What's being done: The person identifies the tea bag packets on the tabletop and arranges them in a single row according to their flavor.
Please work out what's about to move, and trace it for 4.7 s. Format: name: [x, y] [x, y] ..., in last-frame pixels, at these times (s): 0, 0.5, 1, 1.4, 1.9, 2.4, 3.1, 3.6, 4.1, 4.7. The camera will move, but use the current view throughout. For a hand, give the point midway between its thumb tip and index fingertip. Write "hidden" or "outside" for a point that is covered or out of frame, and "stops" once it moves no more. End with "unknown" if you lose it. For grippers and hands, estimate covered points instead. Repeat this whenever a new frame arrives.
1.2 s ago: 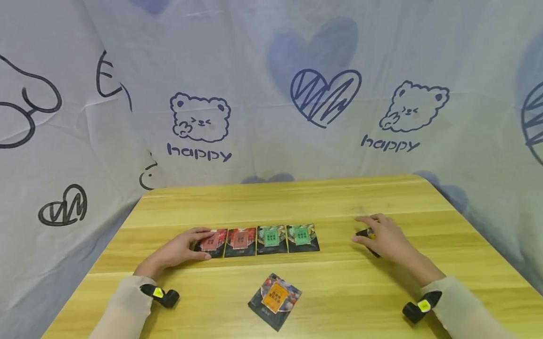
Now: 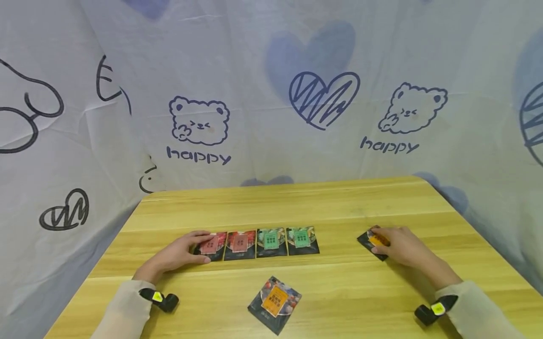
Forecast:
orange-label tea bag packet: [379, 242] [378, 241] [377, 241] [370, 238] [359, 237] [346, 237] [335, 237] stops
right hand: [363, 235] [360, 235] [358, 234] [352, 233] [343, 233] [332, 233] [322, 235] [318, 236] [320, 233] [306, 241]

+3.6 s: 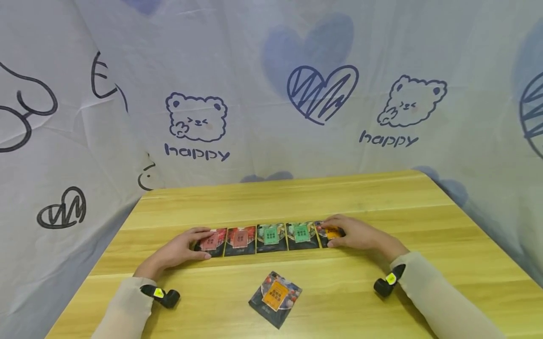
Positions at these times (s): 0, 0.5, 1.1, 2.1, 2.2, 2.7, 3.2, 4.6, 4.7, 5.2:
orange-label tea bag packet: [275, 299] [275, 299] [275, 299] [275, 299] [275, 299] [275, 299] [275, 299] [291, 291] [293, 292] [309, 291]
right hand: [318, 231] [319, 228] [306, 237] [283, 265] [281, 268] [274, 281] [264, 290] [282, 291] [283, 291] [296, 289]

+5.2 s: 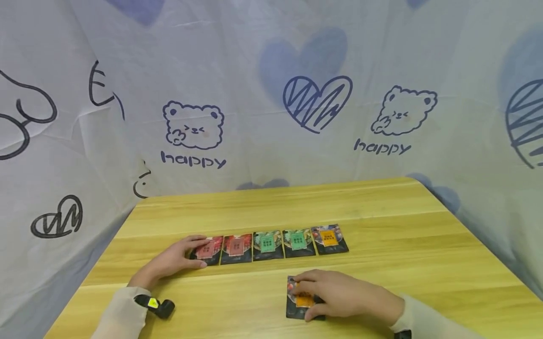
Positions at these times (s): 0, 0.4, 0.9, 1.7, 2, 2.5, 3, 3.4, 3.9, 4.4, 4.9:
orange-label tea bag packet: [305, 299] [315, 295] [337, 291] [363, 283] [371, 278] [378, 270] [376, 261] [374, 255] [368, 246] [363, 240] [361, 237]
right hand: [293, 296] [302, 293] [324, 288] [346, 280] [353, 275] [360, 267] [360, 257] [355, 252] [351, 241] [345, 238] [343, 235]

